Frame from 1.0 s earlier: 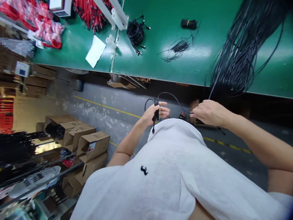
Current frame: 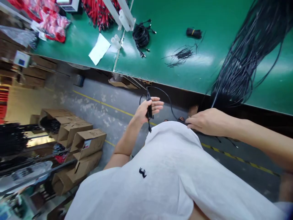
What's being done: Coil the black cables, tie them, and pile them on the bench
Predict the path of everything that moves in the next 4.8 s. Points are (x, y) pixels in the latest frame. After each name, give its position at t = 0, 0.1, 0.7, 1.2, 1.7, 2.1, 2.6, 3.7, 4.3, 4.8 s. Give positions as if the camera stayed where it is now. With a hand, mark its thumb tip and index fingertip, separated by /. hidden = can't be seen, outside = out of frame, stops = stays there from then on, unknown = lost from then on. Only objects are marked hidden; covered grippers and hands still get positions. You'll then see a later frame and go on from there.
black cable with plugs: (149, 107) (158, 106) (157, 112) (154, 113) (168, 116) (167, 117) (153, 107) (150, 110) (163, 113) (166, 121)
left hand: (153, 101)/(156, 100) (165, 105)/(168, 106) (152, 104)/(159, 98) (142, 102)/(147, 94) (175, 124)/(178, 127) (163, 124)/(173, 127) (165, 107)/(169, 108) (133, 98)/(139, 92) (173, 122)/(174, 123) (162, 130)/(161, 135)
right hand: (185, 129)/(189, 129) (184, 128)/(186, 130) (205, 96)/(203, 101) (213, 100)/(215, 102) (182, 120)/(185, 122) (193, 107)/(194, 111) (180, 130)/(186, 130) (202, 110)/(199, 112) (174, 119)/(178, 121) (167, 122)/(168, 118)

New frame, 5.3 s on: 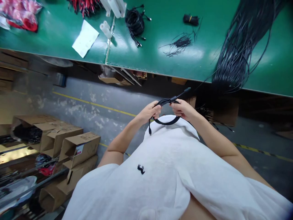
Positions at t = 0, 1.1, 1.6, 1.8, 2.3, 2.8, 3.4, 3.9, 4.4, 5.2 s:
black cable with plugs: (167, 110) (163, 68) (155, 67) (158, 65) (171, 48) (168, 54) (164, 68) (163, 81) (165, 82) (165, 71)
black twist tie: hidden hidden hidden (190, 45) (189, 60) (180, 77) (164, 72) hidden hidden hidden
left hand: (163, 107)/(162, 111) (153, 63)/(156, 74) (147, 62)/(152, 71) (152, 60)/(155, 70) (166, 46)/(167, 56) (164, 52)/(164, 61) (161, 65)/(162, 66) (166, 67)/(168, 68) (169, 67)/(169, 70) (163, 68)/(161, 66)
right hand: (168, 105)/(169, 104) (171, 67)/(171, 76) (186, 48)/(187, 48) (190, 46)/(190, 46) (188, 58)/(188, 61) (182, 70)/(182, 72) (164, 70)/(166, 74) (166, 69)/(162, 72) (168, 66)/(171, 71) (165, 64)/(166, 67)

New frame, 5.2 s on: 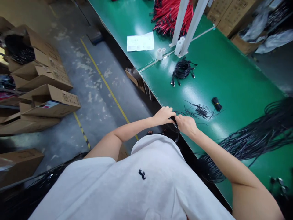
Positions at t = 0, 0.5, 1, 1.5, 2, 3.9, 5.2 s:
black cable with plugs: (174, 123) (174, 119) (176, 115) (176, 120) (174, 105) (164, 63) (182, 70)
left hand: (174, 122)/(174, 117) (173, 121)/(177, 118) (175, 127)/(178, 123) (182, 121)/(182, 121) (179, 107)/(176, 112) (152, 66)/(155, 66) (175, 68)/(176, 67)
right hand: (178, 120)/(177, 121) (177, 122)/(177, 124) (181, 120)/(180, 121) (182, 116)/(182, 120) (179, 110)/(177, 115) (182, 73)/(183, 72) (171, 131)/(170, 132)

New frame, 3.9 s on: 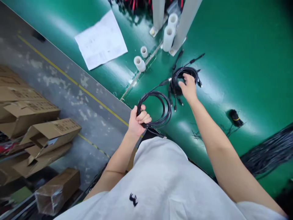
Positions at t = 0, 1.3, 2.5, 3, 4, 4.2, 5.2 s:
black cable with plugs: (155, 109) (183, 79) hidden (185, 78) stops
left hand: (136, 104)/(142, 109) (171, 72)/(171, 69) unknown
right hand: (182, 82)/(184, 77) (181, 152)/(180, 150) (175, 159)/(173, 157) (173, 152)/(171, 150) (179, 137)/(178, 139) (187, 102)/(184, 98) (188, 83)/(187, 85)

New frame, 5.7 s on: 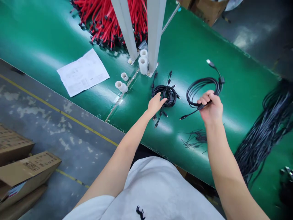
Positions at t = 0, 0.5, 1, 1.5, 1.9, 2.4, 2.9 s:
black cable with plugs: (204, 93) (225, 113) (184, 130) (191, 121) (196, 110) (165, 96) (167, 97)
black cable with plugs: (165, 96) (182, 120) (179, 125) (194, 118) (198, 107) hidden hidden
left hand: (164, 100)/(162, 96) (177, 121)/(181, 121) (179, 125)/(184, 122) (154, 97)/(153, 95) (155, 96)/(153, 92) (151, 101)/(155, 99) (154, 94)/(154, 89)
right hand: (210, 92)/(207, 97) (211, 115)/(208, 115) (187, 125)/(180, 128) (199, 120)/(196, 119) (188, 110)/(188, 110) (152, 101)/(154, 97) (163, 118)/(161, 110)

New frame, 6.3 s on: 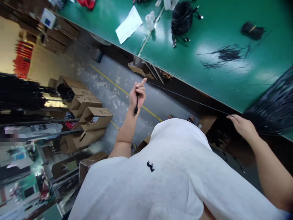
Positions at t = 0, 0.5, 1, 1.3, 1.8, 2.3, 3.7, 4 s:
black cable with plugs: (153, 87) (182, 112) (159, 98) (160, 103) (148, 95) (145, 96) (146, 104) (158, 99)
left hand: (136, 83)/(141, 76) (183, 114)/(192, 112) (146, 85)/(161, 89) (154, 87)/(163, 82) (138, 85)/(139, 70) (135, 88)/(140, 78) (127, 92)/(144, 93) (157, 88)/(167, 85)
right hand: (228, 116)/(225, 118) (218, 92)/(211, 93) (215, 104)/(210, 102) (208, 125)/(202, 120) (238, 119)/(235, 116) (246, 120)/(246, 115) (203, 101)/(196, 103) (215, 118)/(208, 117)

